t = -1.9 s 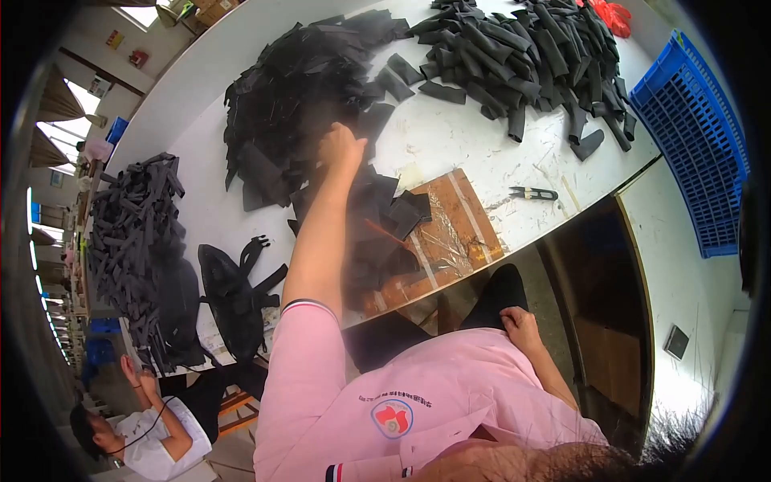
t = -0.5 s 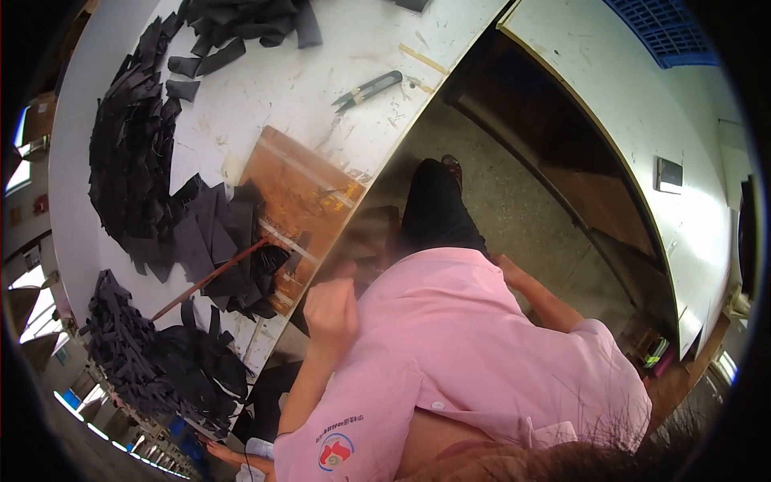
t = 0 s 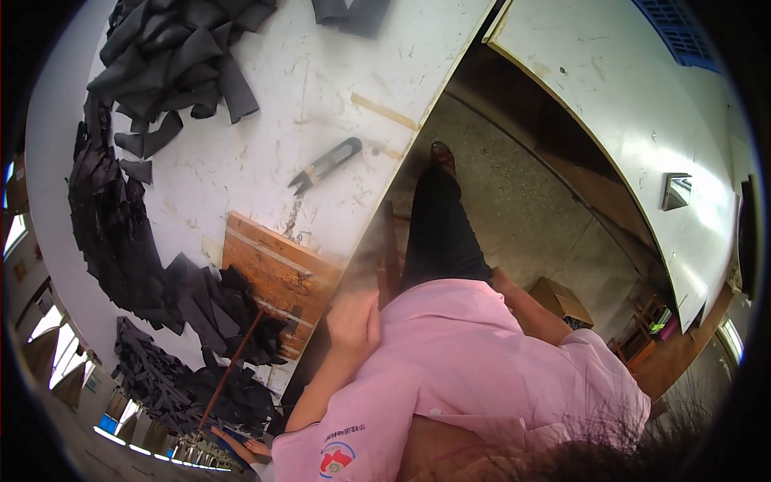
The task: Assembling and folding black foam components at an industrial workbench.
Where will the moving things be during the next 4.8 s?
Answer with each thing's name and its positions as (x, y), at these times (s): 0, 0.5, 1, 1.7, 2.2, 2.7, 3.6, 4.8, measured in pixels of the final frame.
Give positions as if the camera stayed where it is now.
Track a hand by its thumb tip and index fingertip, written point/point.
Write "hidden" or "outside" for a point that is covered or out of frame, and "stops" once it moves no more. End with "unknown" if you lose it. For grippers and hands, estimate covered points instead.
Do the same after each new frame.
left hand: (372, 299)/(375, 292) (323, 274)/(316, 264) (313, 275)/(300, 264) (349, 270)/(333, 257) (357, 263)/(342, 254) (363, 274)/(349, 256) (360, 244)/(340, 238) (356, 249)/(346, 244)
right hand: (480, 275)/(479, 279) (410, 195)/(411, 193) (420, 211)/(420, 209) unknown

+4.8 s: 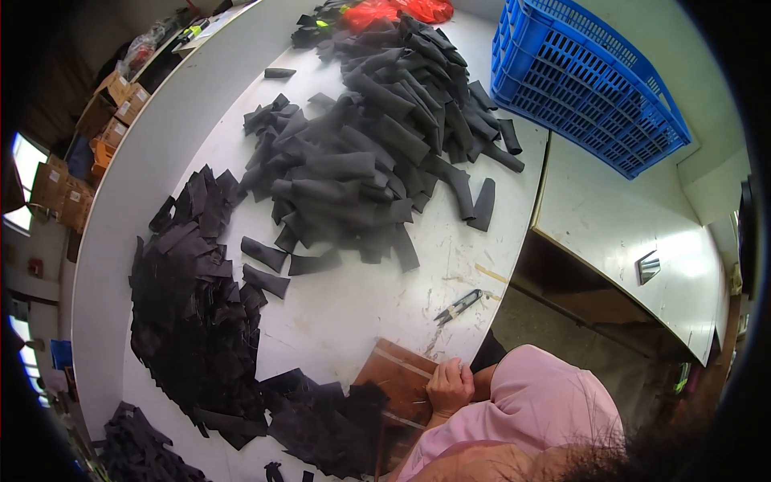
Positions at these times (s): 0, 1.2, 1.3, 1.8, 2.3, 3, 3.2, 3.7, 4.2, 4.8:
black fabric sleeve: hidden hidden hidden hidden (450, 320) (453, 328) (452, 330) (447, 331) (441, 333) (450, 417)
left hand: (465, 364)/(459, 360) (466, 360)/(460, 354) (463, 357)/(458, 352) (458, 345)/(450, 338) (425, 446)/(423, 446) (389, 465)/(382, 467) (389, 464)/(383, 467) (381, 466)/(374, 466) (367, 467)/(361, 466) (424, 431)/(421, 411)

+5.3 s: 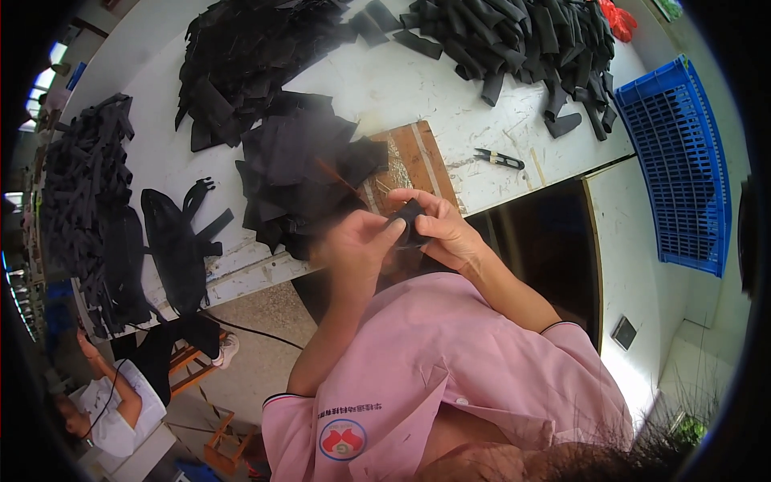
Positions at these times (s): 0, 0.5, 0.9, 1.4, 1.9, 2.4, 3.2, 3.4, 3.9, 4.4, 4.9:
black fabric sleeve: (407, 224) (410, 217) (376, 200) (370, 199) (374, 215) (318, 189) (329, 176) (326, 186) (349, 169) (325, 187) hidden
left hand: (398, 222)/(390, 224) (387, 223)/(387, 219) (383, 219)/(380, 217) (371, 222)/(361, 199) (373, 230)/(357, 203) (295, 192)/(299, 168) (293, 173)/(294, 156) (296, 190)/(295, 175) (364, 170)/(353, 158) (281, 188)/(288, 175) (303, 168)/(295, 156)
right hand: (425, 215)/(395, 198) (411, 208)/(401, 198) (390, 223)/(395, 209) (385, 211)/(387, 215) (388, 200)/(386, 208) (319, 156)/(335, 175) (345, 195)/(358, 160) (349, 194)/(371, 181) (352, 188)/(357, 182) (344, 197)/(366, 188) (420, 113)/(404, 142)

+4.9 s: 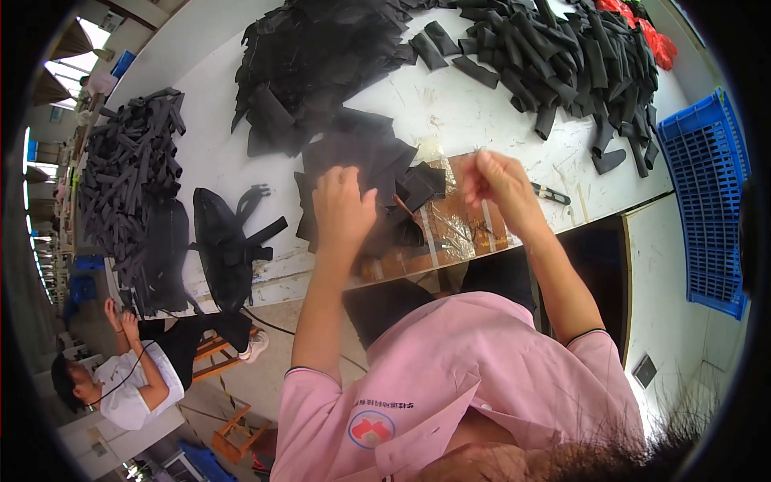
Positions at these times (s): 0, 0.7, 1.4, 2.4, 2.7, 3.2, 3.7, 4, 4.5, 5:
black fabric sleeve: hidden (394, 234) (418, 249) (414, 251) (401, 233) (418, 248) (411, 259) (395, 195) (408, 204) (399, 207)
left hand: (362, 187)/(355, 175) (364, 250)/(363, 246) (387, 248)/(395, 257) (411, 268)/(402, 244) (390, 244)/(389, 231) (419, 255)/(407, 233) (388, 270)/(402, 216) (378, 189)/(392, 166) (393, 207)/(399, 187) (384, 208)/(395, 191)
right hand: (481, 149)/(463, 174) (393, 250)/(398, 257) (437, 257)/(433, 246) (421, 250)/(423, 245) (416, 244)/(421, 254) (432, 240)/(432, 245) (414, 219)/(420, 231) (400, 172)/(402, 195) (398, 186)/(408, 207) (399, 186)/(407, 205)

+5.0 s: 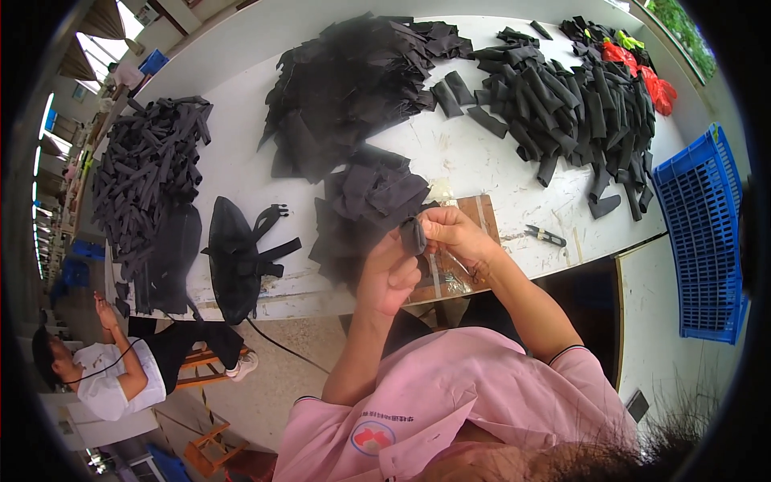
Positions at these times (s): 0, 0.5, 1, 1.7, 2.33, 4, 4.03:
black fabric sleeve: (412, 236) (412, 231) (411, 229) (424, 221) (425, 230) (596, 107) (596, 107)
left hand: (400, 236)/(410, 222) (405, 239)/(411, 231) (397, 229)/(397, 220) (436, 225)/(431, 220) (414, 225)/(418, 209) (349, 230)/(355, 229) (352, 238)/(358, 236)
right hand: (415, 217)/(419, 236) (421, 221)/(426, 237) (424, 246)/(438, 233) (415, 245)/(425, 245) (417, 248)/(436, 249) (435, 290)/(432, 285) (431, 290)/(427, 283)

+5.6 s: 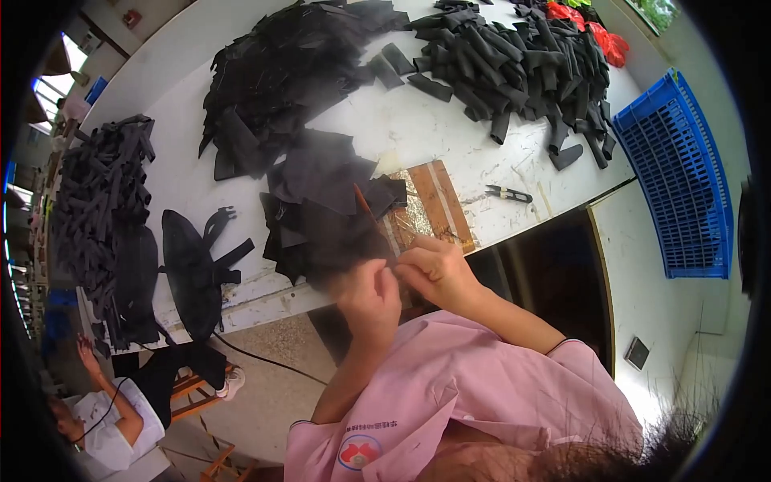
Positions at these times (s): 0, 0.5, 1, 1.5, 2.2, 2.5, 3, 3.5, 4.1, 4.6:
black fabric sleeve: (388, 255) (387, 252) (394, 284) (377, 256) (346, 198) (362, 209) (338, 207) (376, 195) (340, 206) (373, 193)
left hand: (383, 266)/(381, 263) (373, 261)/(364, 246) (389, 292)/(377, 258) (368, 257)/(366, 254) (322, 196)/(326, 175) (344, 210)/(347, 196) (325, 216)/(321, 203) (388, 199)/(383, 194) (291, 204)/(300, 194) (310, 233)/(308, 209)
right hand: (404, 273)/(405, 265) (396, 256)/(397, 263) (403, 260)/(403, 270) (380, 255)/(386, 254) (355, 177)/(368, 196) (365, 192)/(380, 210) (365, 221)/(385, 204) (369, 220)/(379, 219) (361, 222)/(386, 211) (376, 219)/(389, 200)

